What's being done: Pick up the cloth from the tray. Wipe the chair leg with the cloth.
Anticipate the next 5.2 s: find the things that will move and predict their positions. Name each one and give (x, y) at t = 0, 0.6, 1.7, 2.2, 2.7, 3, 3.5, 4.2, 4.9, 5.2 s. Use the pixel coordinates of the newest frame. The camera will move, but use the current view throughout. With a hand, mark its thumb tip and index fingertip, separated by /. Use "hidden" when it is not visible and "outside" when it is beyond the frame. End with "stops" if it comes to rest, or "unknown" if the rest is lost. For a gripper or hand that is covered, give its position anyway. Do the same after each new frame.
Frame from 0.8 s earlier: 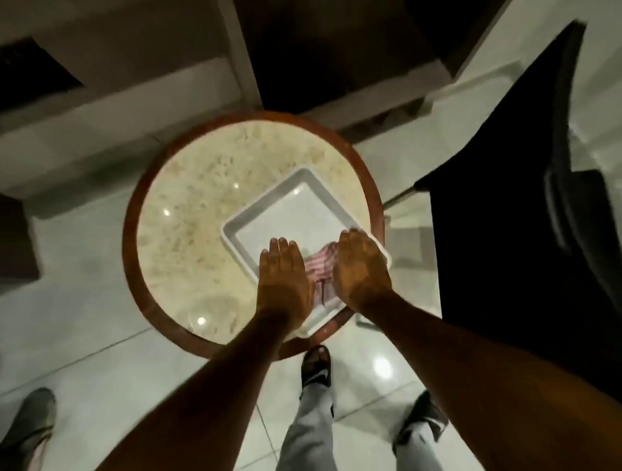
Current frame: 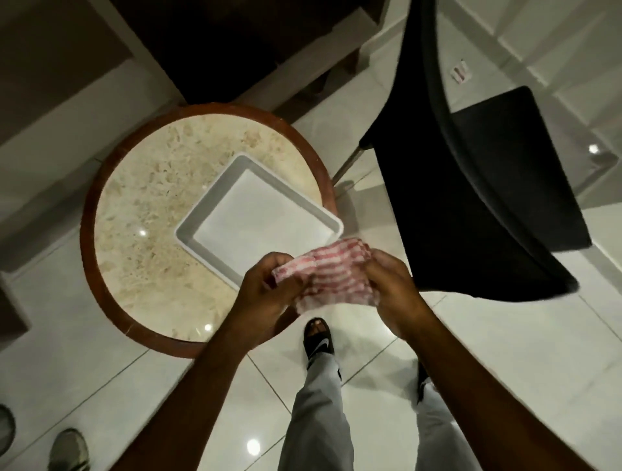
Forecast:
red and white checked cloth: (328, 275) (606, 396) (577, 312) (544, 292) (532, 251) (506, 255) (515, 259) (491, 253) (530, 265) (501, 297)
left hand: (306, 278)/(300, 274) (565, 376)/(556, 357) (568, 271)/(580, 264) (562, 259)/(555, 253) (567, 256)/(556, 251) (569, 256)/(555, 252) (567, 254)/(553, 251) (566, 251)/(554, 251) (572, 254)/(564, 249) (505, 261)/(509, 252)
right hand: (353, 265)/(341, 258) outside/(610, 371) (582, 314)/(576, 306) (541, 292)/(545, 287) (520, 244)/(540, 249) (498, 251)/(509, 255) (513, 257)/(518, 251) (475, 254)/(488, 252) (520, 270)/(530, 262) (494, 298)/(506, 292)

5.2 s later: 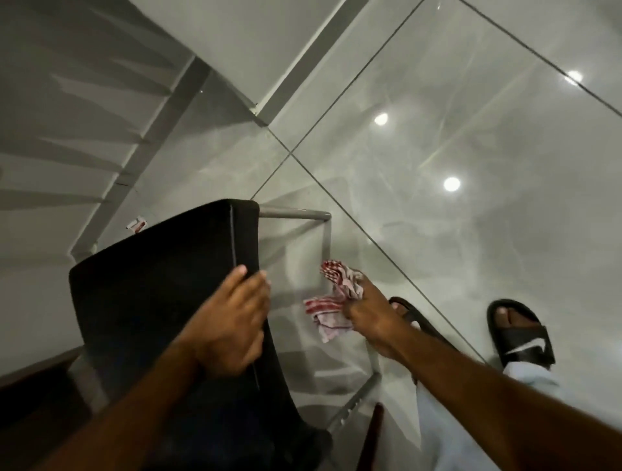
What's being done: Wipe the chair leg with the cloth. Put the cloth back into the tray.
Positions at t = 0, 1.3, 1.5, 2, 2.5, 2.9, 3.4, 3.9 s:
red and white checked cloth: (333, 296) (354, 401) (366, 389) (330, 426) (364, 389) (359, 402) outside hidden
left hand: (262, 330)/(260, 297) (292, 430)/(297, 404) (292, 430)/(295, 402) (293, 433)/(295, 406) (290, 431)/(293, 401) (292, 431)/(295, 401) outside/(371, 426) unknown
right hand: (334, 311)/(328, 277) (352, 415)/(361, 387) (369, 402)/(369, 380) (332, 447)/(331, 415) (371, 399)/(372, 386) (360, 419)/(360, 390) outside unknown

